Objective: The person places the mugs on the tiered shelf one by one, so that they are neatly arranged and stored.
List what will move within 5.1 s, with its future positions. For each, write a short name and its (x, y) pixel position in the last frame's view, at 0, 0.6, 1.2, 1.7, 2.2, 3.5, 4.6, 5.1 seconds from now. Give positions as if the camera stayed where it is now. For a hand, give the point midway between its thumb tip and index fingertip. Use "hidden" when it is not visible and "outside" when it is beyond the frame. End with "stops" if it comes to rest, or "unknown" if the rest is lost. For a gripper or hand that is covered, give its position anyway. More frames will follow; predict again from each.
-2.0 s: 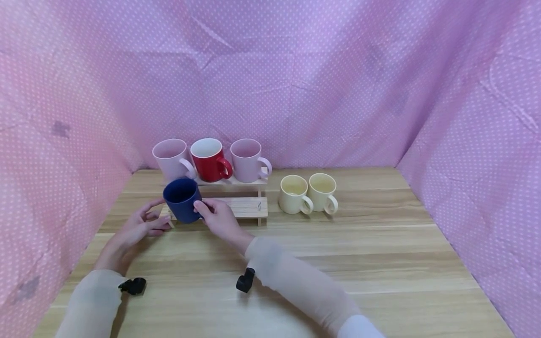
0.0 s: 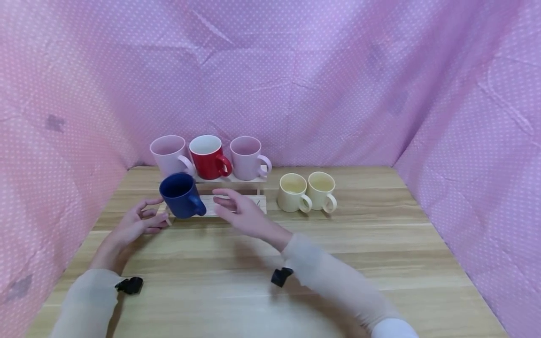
pale yellow mug: (320, 191) (320, 191) (320, 191) (321, 190) (320, 190) (327, 164) (233, 193) (218, 196)
right hand: (210, 201) (320, 182) (332, 197) (327, 199) (325, 202) (339, 178) (245, 201) (228, 202)

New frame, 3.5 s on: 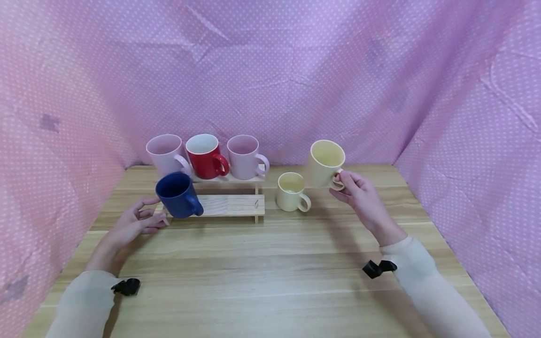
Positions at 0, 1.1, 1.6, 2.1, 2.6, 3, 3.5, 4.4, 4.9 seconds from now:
pale yellow mug: (325, 163) (230, 193) (216, 196) stops
right hand: (337, 177) (242, 201) (225, 202) (221, 201) (221, 202) (222, 202) (255, 189) (314, 195) (302, 200)

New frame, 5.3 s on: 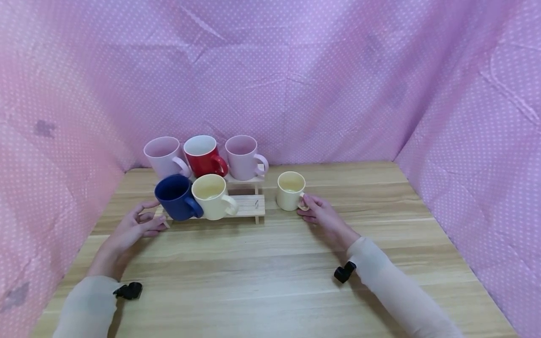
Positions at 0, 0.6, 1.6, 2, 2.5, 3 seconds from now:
pale yellow mug: (290, 191) (291, 191) (274, 194) (254, 194) (245, 196) (246, 196)
right hand: (301, 202) (302, 205) (289, 203) (269, 203) (259, 202) (260, 204)

